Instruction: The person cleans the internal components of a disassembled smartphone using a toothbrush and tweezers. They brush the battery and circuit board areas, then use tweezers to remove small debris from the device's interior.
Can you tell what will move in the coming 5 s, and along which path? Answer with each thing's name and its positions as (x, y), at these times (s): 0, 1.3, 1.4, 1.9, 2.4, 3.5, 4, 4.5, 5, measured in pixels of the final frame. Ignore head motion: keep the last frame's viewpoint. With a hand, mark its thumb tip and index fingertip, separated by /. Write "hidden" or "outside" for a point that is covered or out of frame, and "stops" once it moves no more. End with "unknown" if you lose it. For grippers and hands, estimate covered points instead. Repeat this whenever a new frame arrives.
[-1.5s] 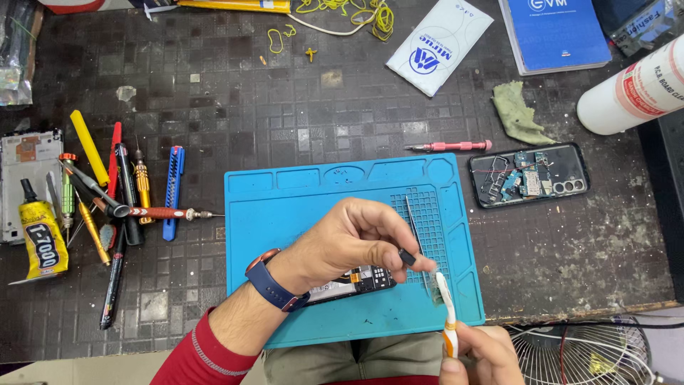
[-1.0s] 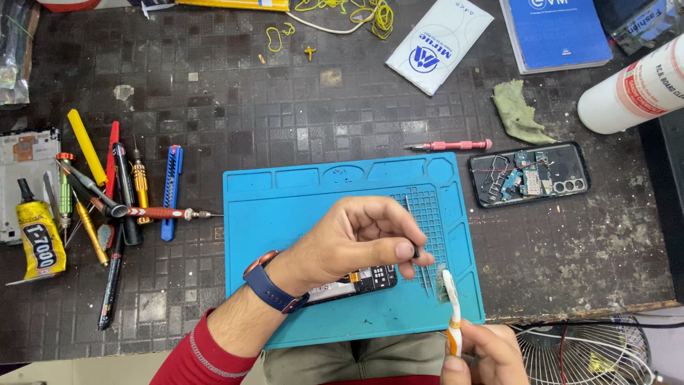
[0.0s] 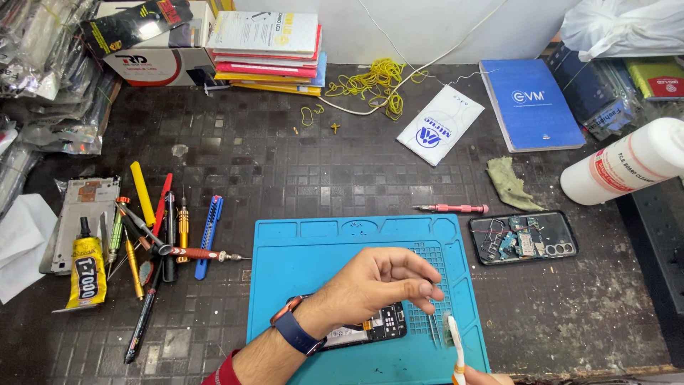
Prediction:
white and orange toothbrush: (460, 370) (435, 366) (436, 370) (434, 374) (428, 377) (440, 380) (440, 379) outside outside
left hand: (424, 285)/(434, 280) (409, 325)/(412, 310) (408, 320)/(411, 304) (404, 323)/(408, 303) (401, 340)/(409, 319) (409, 333)/(414, 314) (407, 320)/(411, 302) (410, 326)/(415, 306) (416, 335)/(423, 320)
right hand: (450, 373)/(459, 344) outside/(446, 363) outside/(447, 362) outside/(446, 367) outside/(443, 378) outside/(457, 381) outside/(455, 384) outside outside

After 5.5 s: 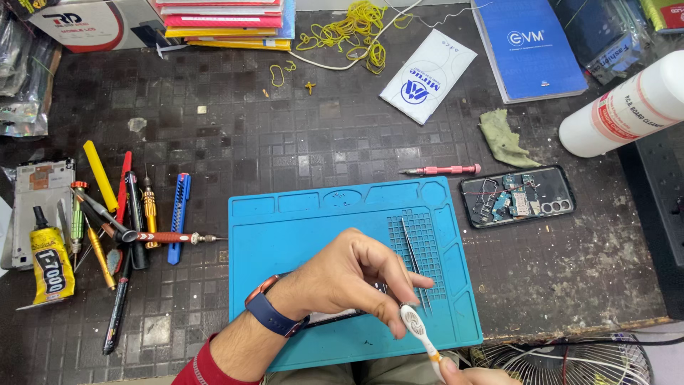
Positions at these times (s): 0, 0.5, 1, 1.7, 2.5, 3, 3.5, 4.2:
white and orange toothbrush: (437, 361) (439, 359) (438, 349) (437, 344) (467, 320) (549, 275) (635, 263) (600, 251)
small black phone component: hidden (403, 304) (402, 296) (395, 294) (386, 291) (401, 288) (399, 276) (402, 243)
left hand: (398, 322)/(407, 300) (395, 317)/(402, 294) (396, 307)/(401, 284) (404, 315)/(409, 298) (384, 302)/(382, 276) (393, 287)/(403, 275) (396, 264)/(406, 258) (401, 241)/(402, 231)
right hand: (445, 356)/(450, 365) (445, 353)/(451, 366) (445, 345)/(450, 362) (444, 370)/(445, 351) (468, 335)/(482, 319) (543, 299)/(558, 283) (614, 284)/(642, 280) (512, 274)/(546, 254)

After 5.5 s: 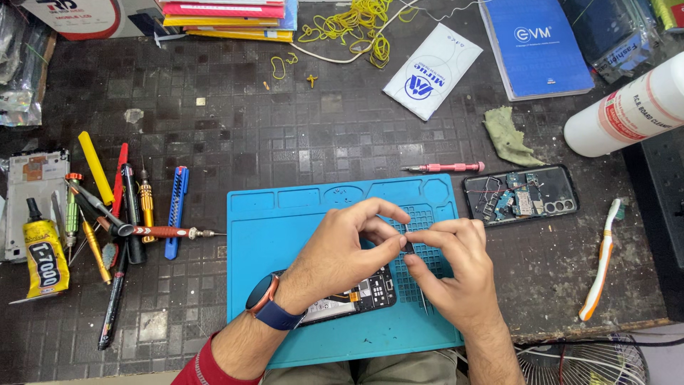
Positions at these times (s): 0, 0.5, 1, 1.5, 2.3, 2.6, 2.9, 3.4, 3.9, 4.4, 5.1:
left hand: (401, 241)/(402, 223) (401, 242)/(402, 224) (402, 243)/(404, 226) (405, 244)/(406, 227) (407, 250)/(411, 228) (407, 250)/(411, 227) (407, 249)/(410, 228) (407, 244)/(406, 222) (407, 242)/(406, 223) (406, 240)/(405, 223) (376, 211)/(374, 192)
right hand: (406, 256)/(415, 236) (406, 256)/(416, 236) (406, 256)/(418, 237) (406, 256)/(415, 235) (406, 256)/(419, 237) (407, 257)/(421, 241) (407, 257)/(421, 241) (487, 223)/(492, 210) (497, 222)/(502, 210) (503, 221)/(507, 216) (450, 234)/(452, 230)

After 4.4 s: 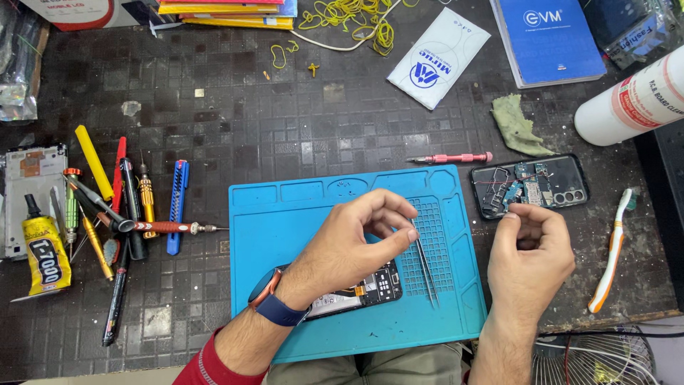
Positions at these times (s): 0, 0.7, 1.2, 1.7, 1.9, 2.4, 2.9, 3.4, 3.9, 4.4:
metal tweezers: (423, 262) (423, 262) (423, 262) (421, 251) (426, 248) (412, 270) (403, 266) (417, 266) (439, 247) (492, 234)
left hand: (413, 235)/(411, 217) (383, 205)/(380, 186) (357, 175)/(356, 162) (347, 164)/(345, 156) (349, 165)/(347, 157) (350, 164)/(347, 157) (354, 168)/(349, 163) (353, 168)/(349, 162) (352, 165)/(346, 160) (348, 159)/(344, 154)
right hand: (511, 215)/(516, 209) (457, 228)/(460, 224) (414, 252)/(425, 239) (415, 255)/(425, 244) (421, 251)/(431, 241) (426, 243)/(439, 238) (404, 279)/(417, 261) (414, 270)/(413, 245) (439, 252)/(429, 230) (481, 226)/(482, 223)

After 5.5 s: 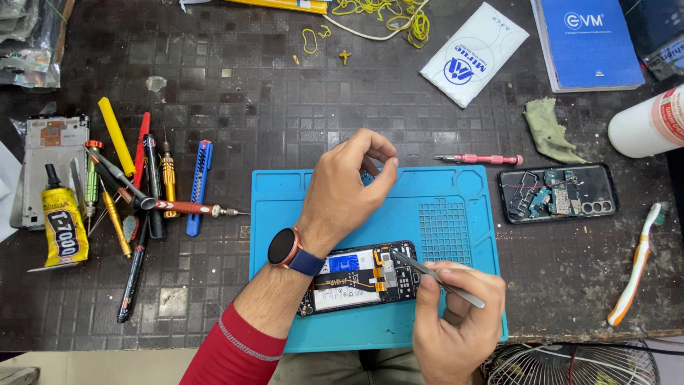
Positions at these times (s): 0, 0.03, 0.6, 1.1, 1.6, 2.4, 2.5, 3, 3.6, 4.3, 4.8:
metal tweezers: (438, 279) (438, 279) (431, 282) (420, 292) (420, 285) (427, 272) (427, 271) (424, 268) stops
right hand: (427, 275)/(448, 267) (426, 276)/(448, 268) (422, 279)/(441, 277) (417, 298)/(431, 301) (420, 293)/(422, 271) (415, 273)/(428, 265) (412, 269)/(429, 263) (411, 266)/(426, 259) (411, 271)/(424, 271) (423, 277)/(428, 264) (419, 272)/(425, 263)

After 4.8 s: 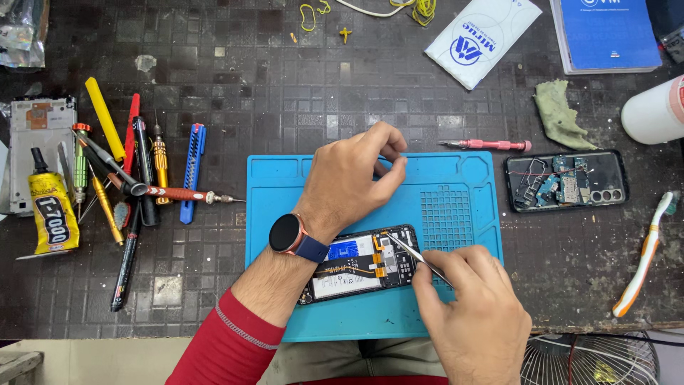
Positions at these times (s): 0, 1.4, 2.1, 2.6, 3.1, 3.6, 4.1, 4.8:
metal tweezers: (425, 263) (429, 259) (424, 234) (423, 228) (429, 234) (426, 252) stops
right hand: (424, 268)/(430, 259) (424, 263)/(426, 251) (425, 245)/(424, 227) (421, 239)/(418, 223) (424, 241)/(430, 225) (417, 252)/(428, 249) (411, 254)/(424, 254) (405, 251)/(420, 253)

